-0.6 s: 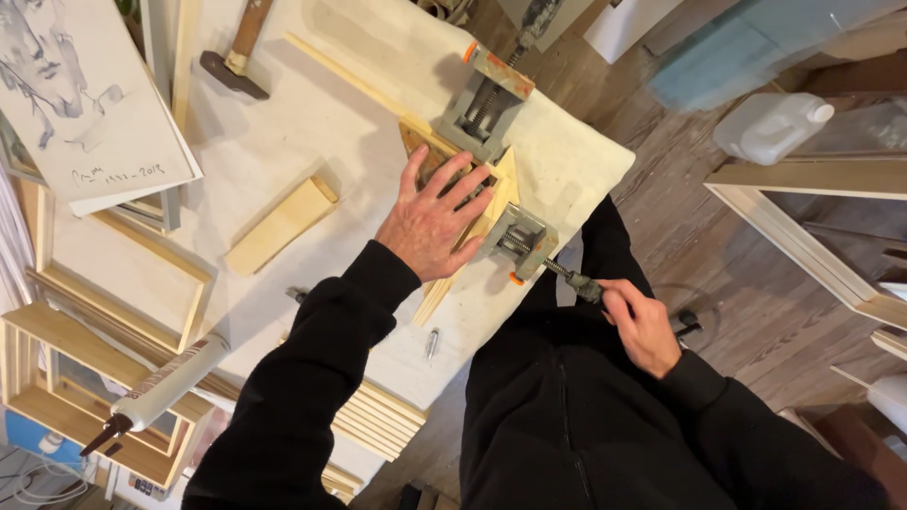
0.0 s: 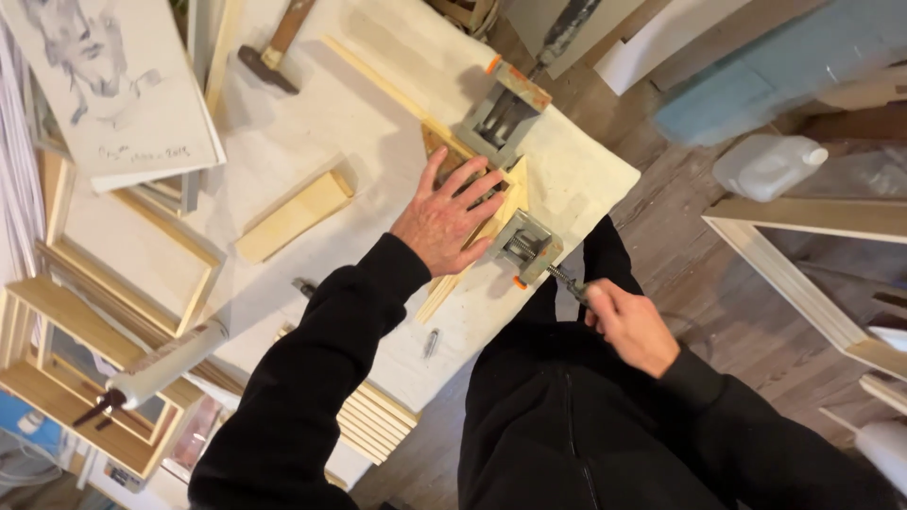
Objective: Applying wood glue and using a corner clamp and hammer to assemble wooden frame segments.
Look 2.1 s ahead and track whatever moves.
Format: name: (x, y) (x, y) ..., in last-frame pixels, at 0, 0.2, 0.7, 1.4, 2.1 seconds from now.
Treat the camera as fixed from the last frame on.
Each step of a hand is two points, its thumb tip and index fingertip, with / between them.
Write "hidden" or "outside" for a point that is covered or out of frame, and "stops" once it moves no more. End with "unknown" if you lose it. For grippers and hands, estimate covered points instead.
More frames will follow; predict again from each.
gray metal clamp with black screw handle: (540, 258) (538, 252) (535, 256) (489, 279) (489, 279)
small strip of metal staples: (431, 343) (431, 343) (425, 348) (419, 355) (465, 397)
left hand: (489, 239)/(497, 191) (489, 236)/(497, 193) (454, 270)/(441, 247) (428, 354)/(417, 347) (461, 414)/(467, 407)
right hand: (589, 288)/(584, 304) (560, 294)/(587, 290) (570, 316)/(578, 283) (481, 356)/(461, 341) (471, 415)/(448, 416)

